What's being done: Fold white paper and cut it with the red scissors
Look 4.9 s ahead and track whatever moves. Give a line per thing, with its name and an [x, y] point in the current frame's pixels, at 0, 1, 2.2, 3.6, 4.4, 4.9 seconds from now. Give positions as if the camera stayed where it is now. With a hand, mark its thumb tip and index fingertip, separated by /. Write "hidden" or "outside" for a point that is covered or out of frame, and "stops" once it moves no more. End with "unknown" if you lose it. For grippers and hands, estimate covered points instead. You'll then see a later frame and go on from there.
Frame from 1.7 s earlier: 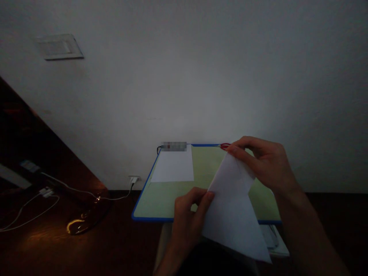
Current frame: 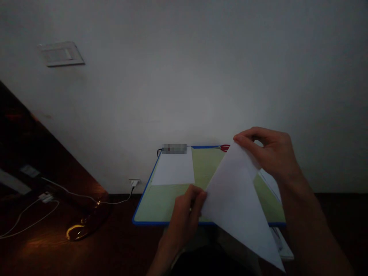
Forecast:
folded white paper sheet: [239, 199] [217, 184] [213, 200] [225, 195] [223, 211] [218, 207]
left hand: [204, 194]/[204, 203] [191, 164]/[204, 170] [205, 173]/[205, 177] [189, 196]/[207, 181] [209, 189]/[211, 191] [209, 180]/[210, 183]
right hand: [234, 139]/[235, 141] [224, 213]/[218, 215] [213, 177]/[209, 174] [235, 180]/[225, 169] [225, 173]/[217, 171] [210, 179]/[211, 182]

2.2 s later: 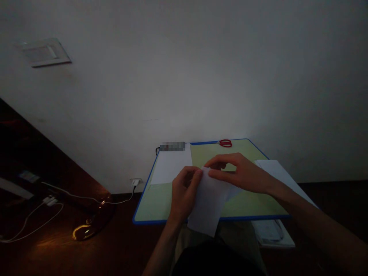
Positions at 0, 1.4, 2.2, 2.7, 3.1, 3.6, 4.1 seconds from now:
folded white paper sheet: [210, 199] [222, 193] [221, 209] [215, 206] [217, 207] [218, 201] [220, 184]
left hand: [201, 171]/[202, 175] [184, 197]/[204, 179] [207, 187]/[208, 189] [206, 178]/[207, 181] [205, 181]/[202, 188] [202, 192]/[202, 200] [200, 199]/[200, 208]
right hand: [209, 175]/[205, 172] [232, 177]/[223, 166] [222, 170]/[214, 168] [207, 177]/[208, 180] [205, 177]/[207, 179] [209, 169]/[211, 171] [216, 153]/[216, 155]

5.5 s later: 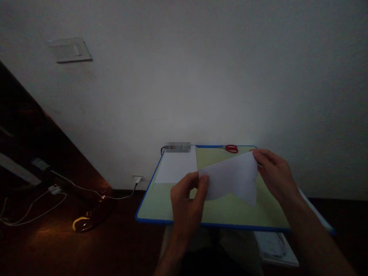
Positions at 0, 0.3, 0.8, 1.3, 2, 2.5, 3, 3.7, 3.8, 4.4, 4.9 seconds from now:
folded white paper sheet: [231, 176] [226, 177] [225, 195] [241, 194] [268, 215] [262, 204] [248, 205] [249, 205] [251, 199] [250, 211] [254, 206]
left hand: [207, 177]/[208, 180] [219, 176]/[221, 177] [231, 182]/[238, 179] [253, 190]/[255, 183] [257, 187]/[269, 183] [250, 181]/[255, 174] [237, 173]/[242, 173] [241, 180]/[249, 181] [242, 180]/[248, 182] [239, 182]/[242, 187] [240, 188]/[243, 189]
right hand: [254, 151]/[251, 151] [235, 184]/[239, 154] [238, 176]/[237, 174] [254, 175]/[254, 173] [262, 175]/[264, 170] [253, 177]/[257, 176] [268, 191]/[254, 172] [254, 185]/[250, 178] [255, 185]/[253, 181] [249, 185]/[252, 183] [248, 181]/[252, 181]

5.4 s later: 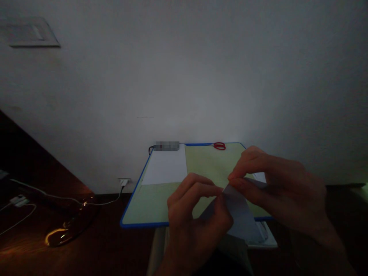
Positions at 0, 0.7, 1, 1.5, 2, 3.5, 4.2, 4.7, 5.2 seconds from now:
folded white paper sheet: [239, 211] [239, 217] [239, 221] [243, 213] [245, 197] [217, 159] [213, 164] [213, 161] [212, 161]
left hand: [217, 193]/[223, 200] [213, 194]/[216, 201] [212, 198]/[215, 205] [206, 208]/[209, 216] [199, 209]/[199, 217] [198, 166]/[205, 156] [204, 176]/[206, 176] [195, 178]/[204, 173] [197, 179]/[204, 175]
right hand: [230, 183]/[236, 185] [227, 179]/[232, 184] [227, 176]/[231, 179] [242, 156]/[246, 157] [251, 134]/[254, 136] [261, 171]/[260, 169] [218, 178]/[212, 177] [209, 176]/[203, 175] [206, 175]/[204, 177]

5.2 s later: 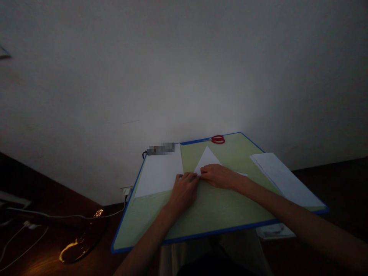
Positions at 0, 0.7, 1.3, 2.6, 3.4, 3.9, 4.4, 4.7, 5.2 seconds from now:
folded white paper sheet: [209, 161] [209, 166] [214, 170] [219, 169] [220, 170] [220, 173] [219, 176] [217, 179] [214, 181]
left hand: [193, 186]/[201, 179] [193, 186]/[201, 179] [194, 184]/[201, 178] [201, 182]/[208, 175] [235, 188]/[239, 189] [229, 195]/[231, 193] [219, 199]/[220, 200] [211, 203]/[210, 204] [201, 209]/[199, 210]
right hand: [204, 178]/[202, 181] [213, 183]/[214, 188] [231, 188]/[231, 194] [243, 190]/[236, 191] [251, 186]/[239, 185] [248, 187]/[237, 184] [248, 188]/[236, 185] stops

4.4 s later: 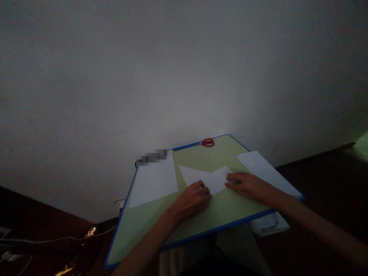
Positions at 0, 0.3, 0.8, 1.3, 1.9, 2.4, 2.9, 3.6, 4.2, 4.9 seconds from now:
folded white paper sheet: [208, 179] [206, 182] [204, 184] [206, 187] [206, 181] [205, 181] [204, 184] [206, 181] [205, 183] [206, 184]
left hand: [209, 201]/[210, 202] [201, 205]/[201, 207] [193, 213]/[191, 214] [186, 211]/[191, 210] [189, 213]/[193, 203] [189, 213]/[193, 204] [189, 213]/[193, 203] stops
right hand: [235, 188]/[225, 186] [235, 189]/[224, 186] [236, 190]/[224, 188] [239, 193]/[228, 192] [201, 205]/[198, 205] [203, 204]/[204, 203] [214, 202]/[209, 203] [201, 204]/[201, 202] [214, 201]/[211, 202] [231, 198]/[223, 198]

